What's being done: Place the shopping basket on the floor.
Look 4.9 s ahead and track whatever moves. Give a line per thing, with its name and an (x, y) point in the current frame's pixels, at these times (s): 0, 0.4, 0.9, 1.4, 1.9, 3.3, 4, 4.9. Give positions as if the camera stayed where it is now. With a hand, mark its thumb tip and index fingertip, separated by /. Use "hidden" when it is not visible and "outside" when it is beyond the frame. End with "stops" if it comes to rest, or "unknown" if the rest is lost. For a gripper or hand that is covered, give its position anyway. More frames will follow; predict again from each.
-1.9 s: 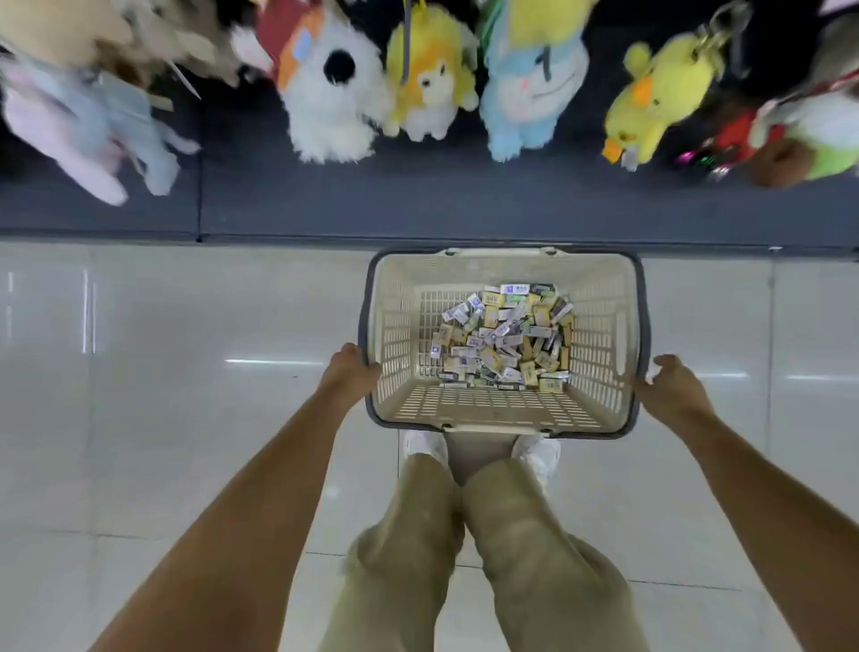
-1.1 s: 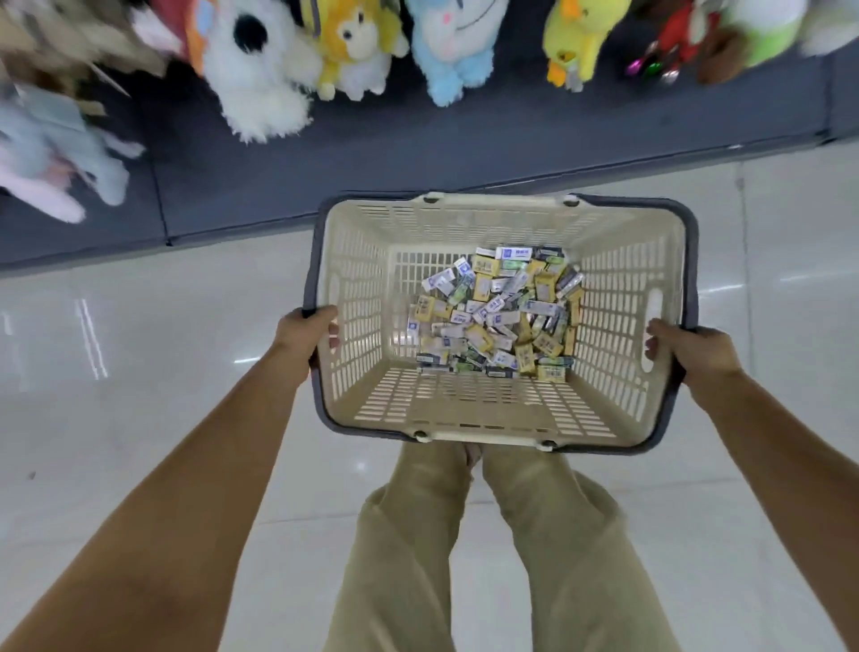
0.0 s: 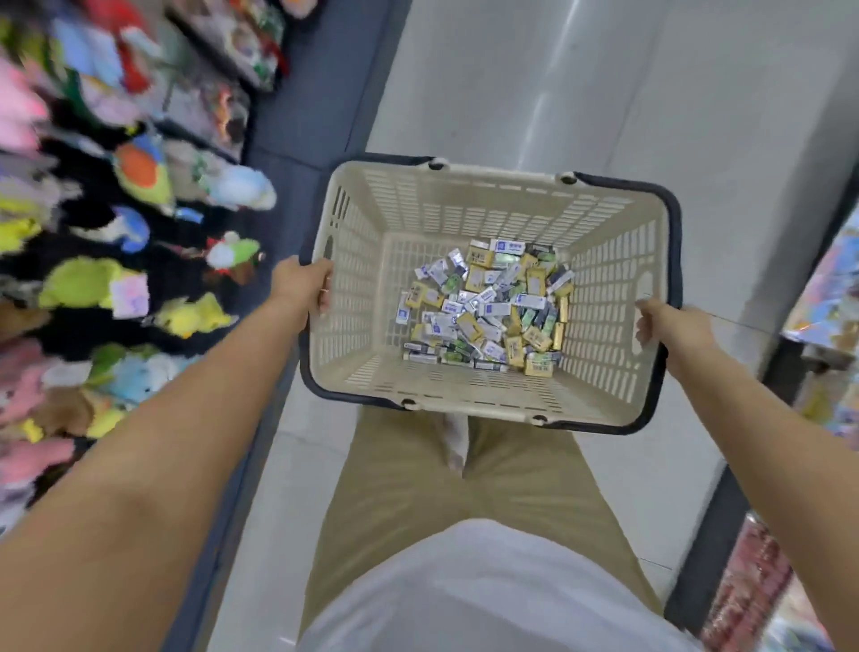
beige shopping basket: (489, 296) (577, 112) outside outside outside outside outside outside
left hand: (329, 258)/(325, 264) outside/(429, 0) outside outside outside outside outside outside
right hand: (642, 298)/(648, 307) (747, 124)/(750, 131) outside outside outside outside outside outside

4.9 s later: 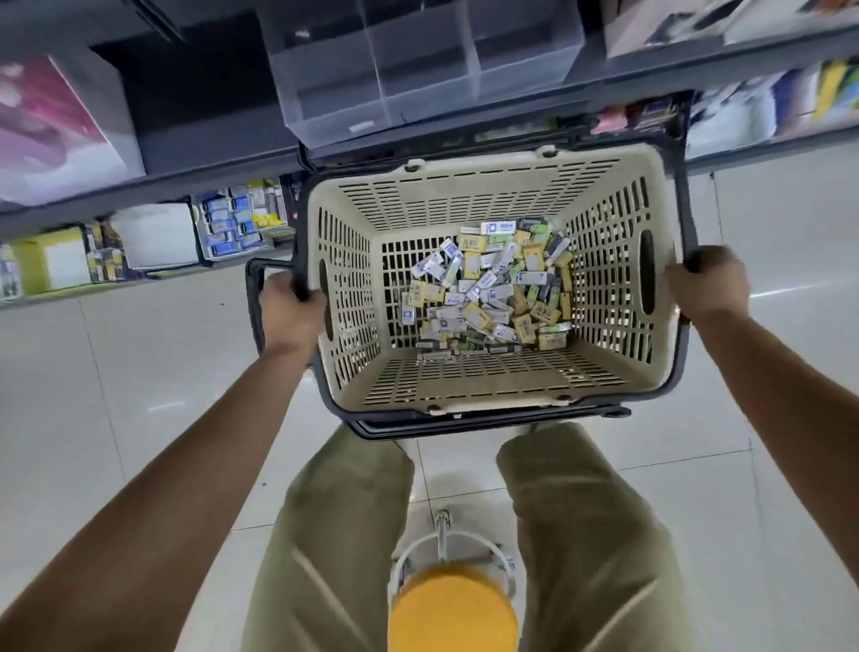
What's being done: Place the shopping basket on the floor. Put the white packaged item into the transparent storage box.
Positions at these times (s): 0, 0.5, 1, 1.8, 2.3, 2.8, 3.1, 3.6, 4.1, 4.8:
bunch of white packaged erasers: hidden hidden hidden (481, 275) (480, 251) (463, 257) (458, 257) (454, 257) (445, 245) (451, 245)
left hand: (313, 296)/(306, 289) (438, 342)/(422, 305) (486, 306)/(477, 276) (486, 302)/(479, 296) (494, 263)/(493, 253) (476, 263)/(470, 252) (472, 261)/(465, 251) (469, 268)/(455, 248) (460, 257)/(456, 241) (468, 255)/(463, 241)
right hand: (681, 266)/(683, 267) (525, 341)/(524, 322) (501, 290)/(497, 267) (494, 295)/(498, 280) (492, 275)/(500, 270) (521, 275)/(513, 256) (517, 268)/(513, 245) (499, 251)/(505, 256) (468, 273)/(481, 265) (464, 264)/(471, 252)

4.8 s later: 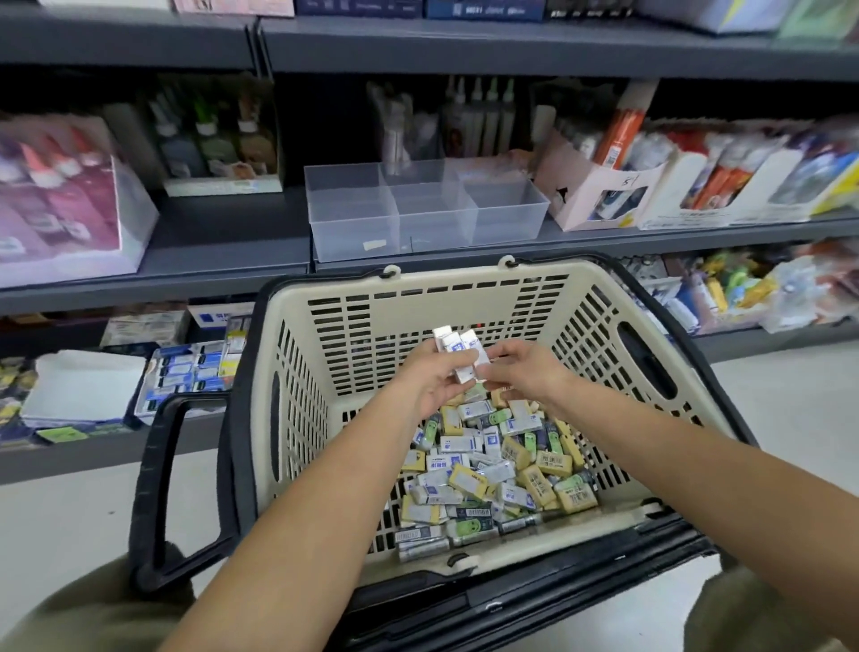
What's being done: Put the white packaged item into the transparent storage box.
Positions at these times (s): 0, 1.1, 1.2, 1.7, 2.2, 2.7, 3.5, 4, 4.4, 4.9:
bunch of white packaged erasers: (458, 350) (429, 359) (430, 362) (417, 376) (416, 375) (421, 357) (412, 351) (347, 240) (269, 239) (279, 238)
white and blue packaged eraser: hidden hidden hidden hidden hidden hidden (463, 382) (406, 243) (331, 204) (321, 230)
left hand: (478, 358)/(471, 345) (450, 360)/(438, 350) (452, 365)/(438, 353) (438, 376)/(419, 364) (437, 374)/(425, 366) (449, 354)/(437, 350) (438, 344)/(422, 338) (379, 242)/(363, 230) (302, 235)/(284, 227) (305, 237)/(292, 226)
right hand: (474, 369)/(479, 360) (471, 418)/(469, 399) (471, 420)/(466, 402) (487, 401)/(477, 397) (466, 377)/(468, 375) (440, 376)/(446, 371) (471, 384)/(472, 382) (408, 260)/(408, 244) (344, 208)/(338, 206) (332, 239)/(323, 232)

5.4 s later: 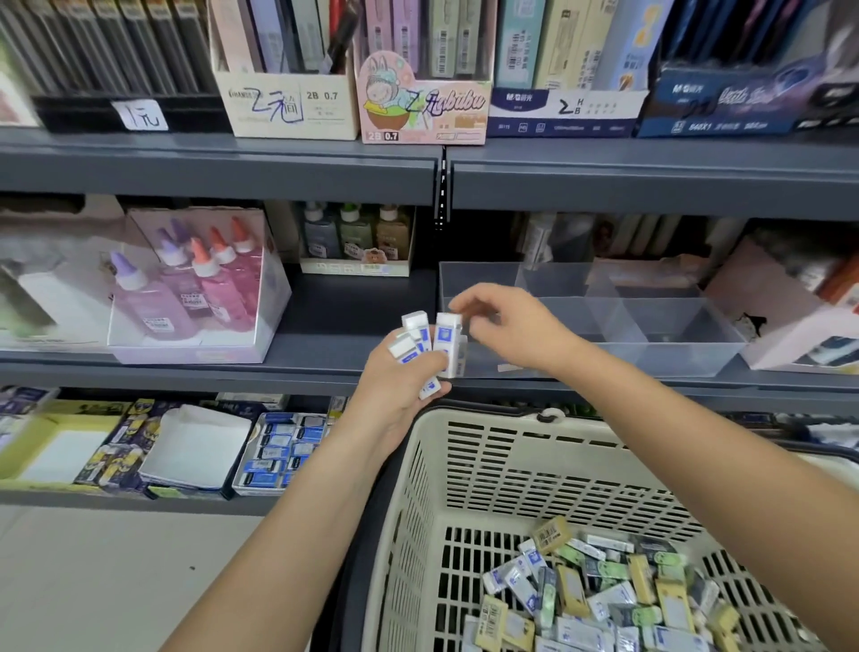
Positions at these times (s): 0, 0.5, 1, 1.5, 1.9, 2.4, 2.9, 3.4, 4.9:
bunch of white packaged erasers: (416, 345) (429, 331) (386, 337) (406, 342) (390, 342) (406, 324) (416, 330) (410, 326) hidden
white and blue packaged eraser: (447, 344) (465, 329) (460, 328) stops
white and blue packaged eraser: hidden hidden (384, 321) (435, 320) (463, 295) (456, 329) hidden hidden hidden
white and blue packaged eraser: hidden hidden hidden hidden hidden (414, 320) (444, 328) (453, 324) hidden
left hand: (445, 355)/(440, 335) (464, 341)/(461, 318) (424, 333)/(409, 323) (441, 336)/(433, 318) (422, 319)/(417, 326) (423, 319)/(419, 313) (439, 320)/(440, 319) (447, 328)/(436, 322) (446, 333)/(437, 310)
right hand: (465, 323)/(448, 316) (473, 309)/(454, 297) (461, 316)/(452, 312) (447, 297)/(439, 307) (479, 267)/(472, 271) (460, 314)/(450, 317) (448, 298)/(433, 294) (464, 296)/(456, 304) (475, 291)/(467, 286)

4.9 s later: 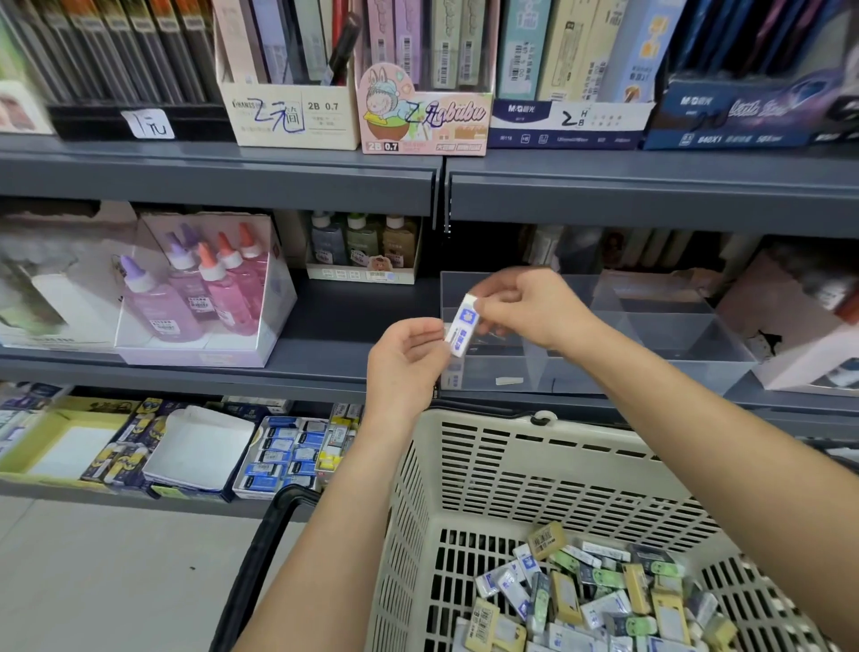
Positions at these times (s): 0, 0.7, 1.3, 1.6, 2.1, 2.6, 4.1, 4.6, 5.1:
bunch of white packaged erasers: hidden hidden hidden hidden (525, 554) (529, 574) (551, 538) (560, 542) (557, 551)
left hand: (446, 344)/(437, 320) (465, 353)/(453, 321) (517, 401)/(514, 393) (564, 527)/(553, 519) (534, 564)/(525, 539) (531, 582)/(516, 551) (579, 550)/(575, 531) (593, 542)/(589, 534) (561, 508)/(579, 537)
right hand: (476, 302)/(468, 297) (469, 311)/(460, 311) (582, 378)/(576, 382) (602, 556)/(600, 552) (580, 562)/(584, 532) (571, 577)/(586, 546) (624, 526)/(600, 514) (602, 543)/(598, 517) (579, 538)/(580, 528)

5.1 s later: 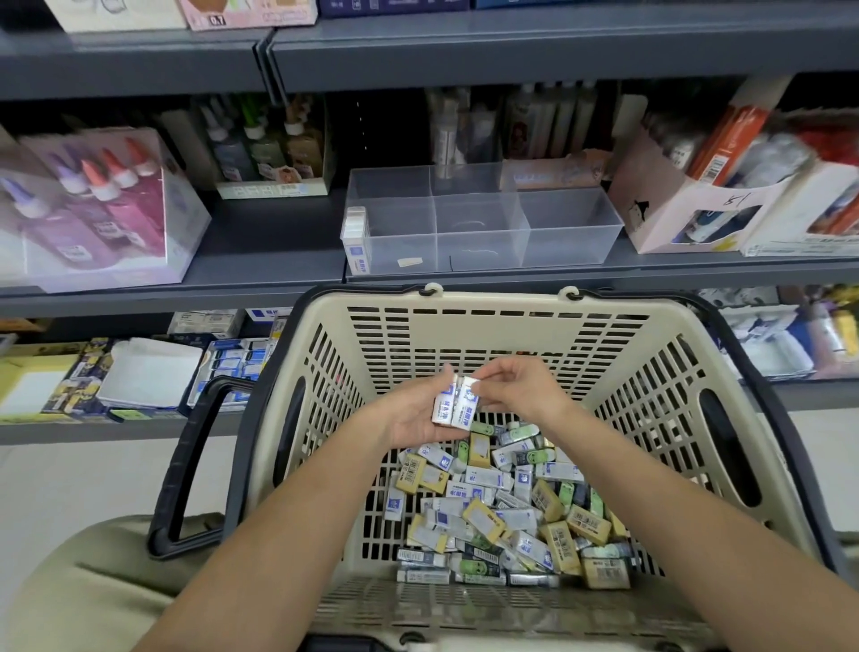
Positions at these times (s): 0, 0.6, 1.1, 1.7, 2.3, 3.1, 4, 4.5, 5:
bunch of white packaged erasers: (455, 403) (437, 396) (413, 404) (426, 393) (422, 395) (428, 424) (420, 400) (416, 394) (362, 331)
white and blue packaged eraser: hidden hidden hidden hidden hidden hidden hidden (462, 416) (417, 322)
left hand: (459, 370)/(477, 393) (462, 406)/(457, 394) (439, 414)/(432, 397) (453, 387)/(451, 390) (451, 404)/(441, 390) (460, 429)/(456, 416) (438, 407)/(422, 385) (434, 402)/(425, 381) (381, 334)/(366, 313)
right hand: (470, 390)/(471, 382) (515, 418)/(512, 423) (473, 439)/(466, 423) (445, 398)/(456, 393) (512, 416)/(510, 424) (471, 431)/(468, 429) (499, 476)/(493, 465) (466, 397)/(472, 398) (432, 308)/(427, 307)

